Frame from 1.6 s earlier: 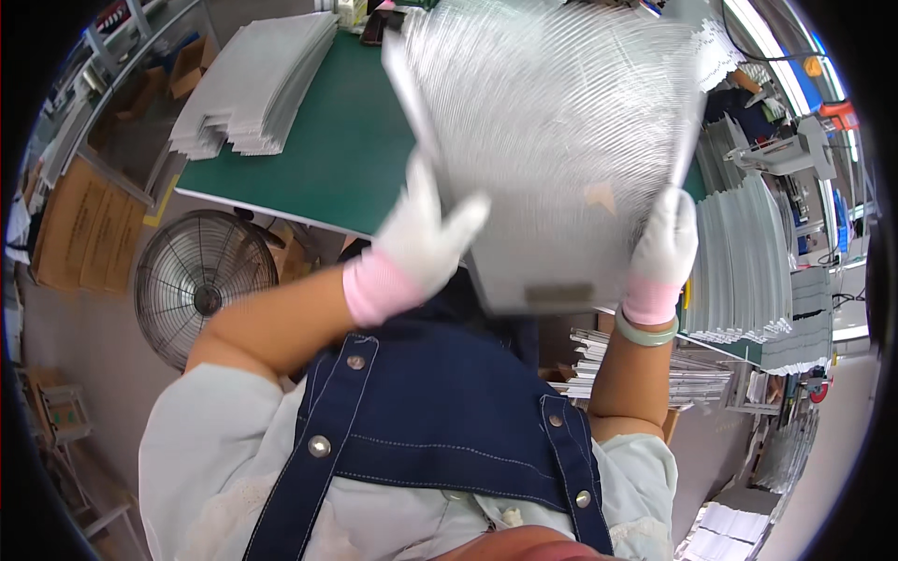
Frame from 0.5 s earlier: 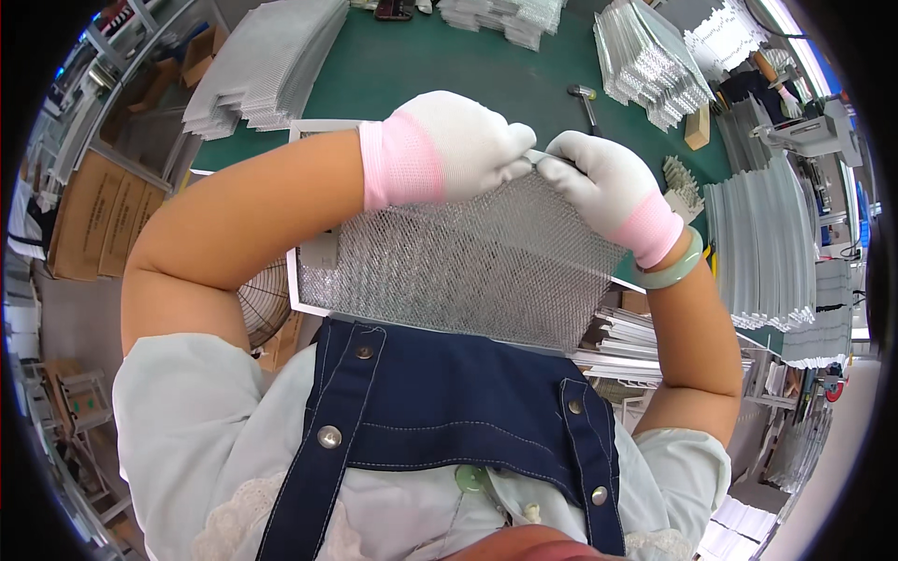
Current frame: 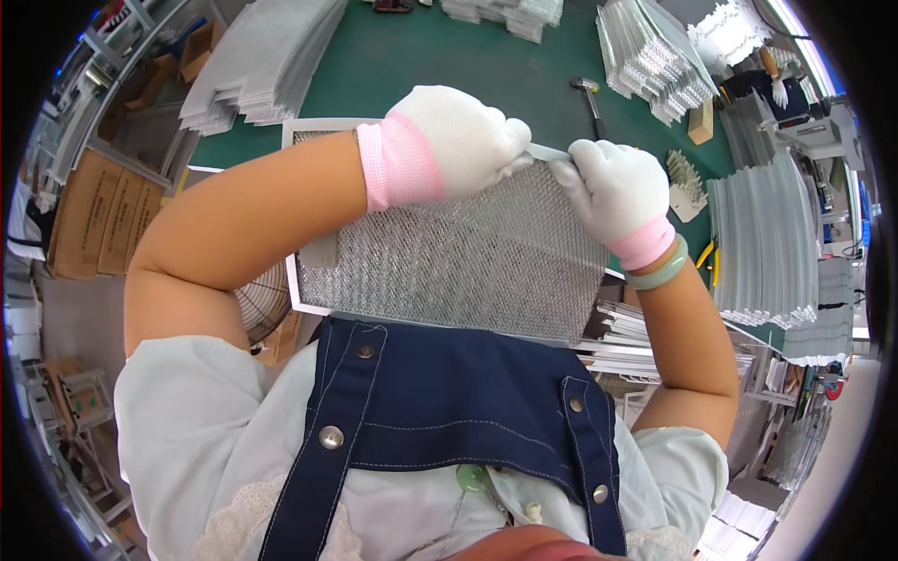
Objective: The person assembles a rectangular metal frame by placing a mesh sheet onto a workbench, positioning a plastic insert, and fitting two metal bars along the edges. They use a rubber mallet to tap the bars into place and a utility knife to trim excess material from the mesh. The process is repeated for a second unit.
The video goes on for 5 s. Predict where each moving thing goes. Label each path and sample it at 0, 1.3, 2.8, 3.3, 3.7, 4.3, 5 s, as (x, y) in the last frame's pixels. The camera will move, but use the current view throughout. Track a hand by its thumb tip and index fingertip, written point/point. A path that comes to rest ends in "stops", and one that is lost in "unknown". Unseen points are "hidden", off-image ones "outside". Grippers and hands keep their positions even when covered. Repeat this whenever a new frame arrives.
metal-framed mesh filter panel: (452, 238) (462, 240) (559, 169) (604, 81) (607, 79) (603, 77) (610, 101)
left hand: (517, 163)/(493, 145) (539, 177)/(519, 161) (559, 74)/(542, 65) outside outside (525, 30)/(524, 10) (516, 49)/(507, 38)
right hand: (553, 166)/(578, 171) (596, 188)/(597, 188) (618, 284)/(644, 254) (694, 126)/(699, 100) (706, 133)/(705, 107) (703, 119)/(702, 97) (682, 160)/(712, 134)

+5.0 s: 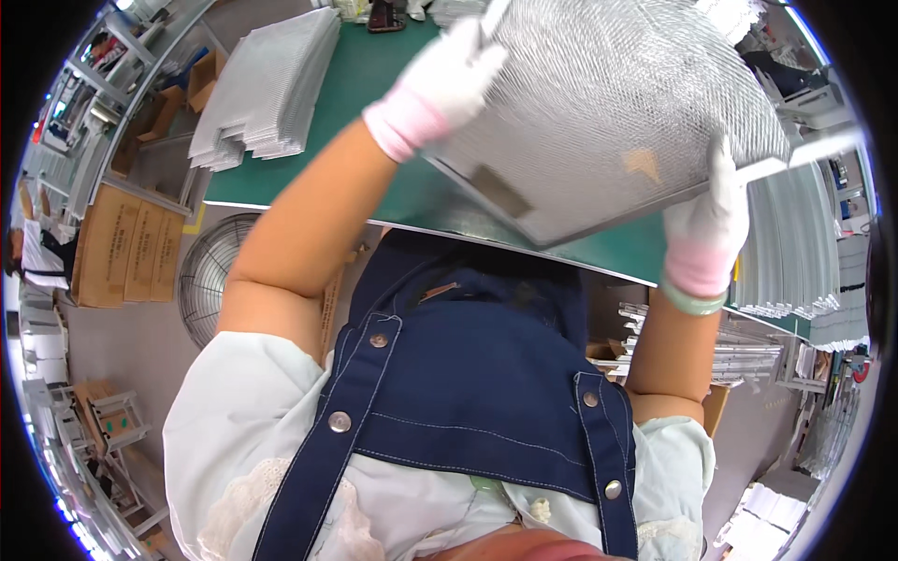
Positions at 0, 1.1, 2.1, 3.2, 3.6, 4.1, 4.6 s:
metal-framed mesh filter panel: (603, 105) (474, 261) (460, 265) (464, 271) (485, 282) (482, 273) (475, 230)
yellow plastic scraper: (643, 164) (642, 147) (465, 197) (466, 237) (634, 181) (592, 169) (596, 187)
left hand: (501, 63)/(491, 51) (513, 153)/(498, 171) (505, 161)/(503, 173) (501, 182)/(500, 183) (514, 187)/(502, 189) (525, 201)/(500, 201) (484, 138)/(464, 147)
right hand: (686, 157)/(714, 127) (627, 152)/(646, 161) (461, 231)/(472, 226) (487, 256)/(496, 251) (635, 193)/(638, 186) (613, 204)/(602, 176) (683, 352)/(678, 351)

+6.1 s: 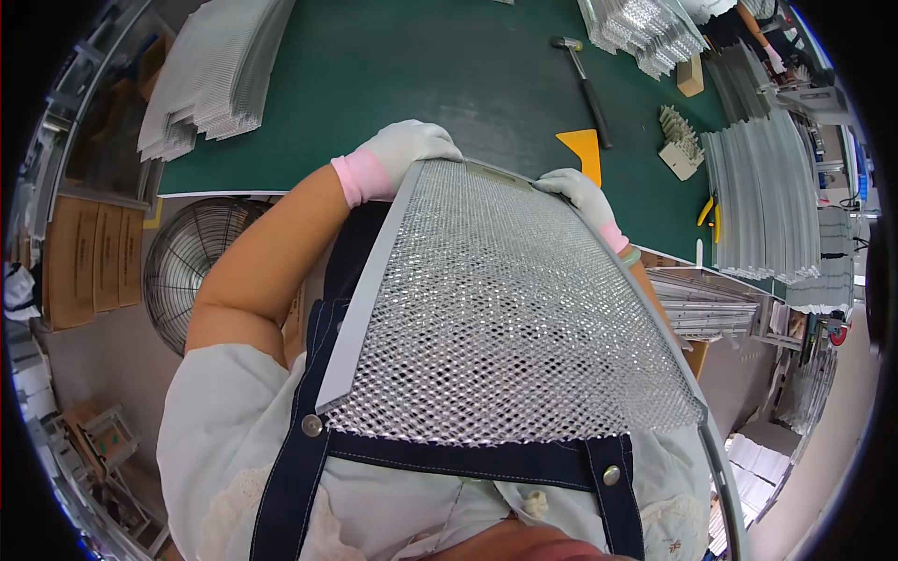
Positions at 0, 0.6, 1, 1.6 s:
metal-framed mesh filter panel: (505, 288) (516, 284) (509, 309) (509, 312)
yellow plastic scraper: (585, 151) (585, 151) (585, 151) (479, 141)
left hand: (441, 175)/(457, 162) (447, 173)/(453, 156) (443, 277)/(460, 256) (430, 275)/(458, 265)
right hand: (552, 198)/(536, 186) (553, 198)/(538, 185) (595, 174)/(592, 159) (505, 139)/(497, 120)

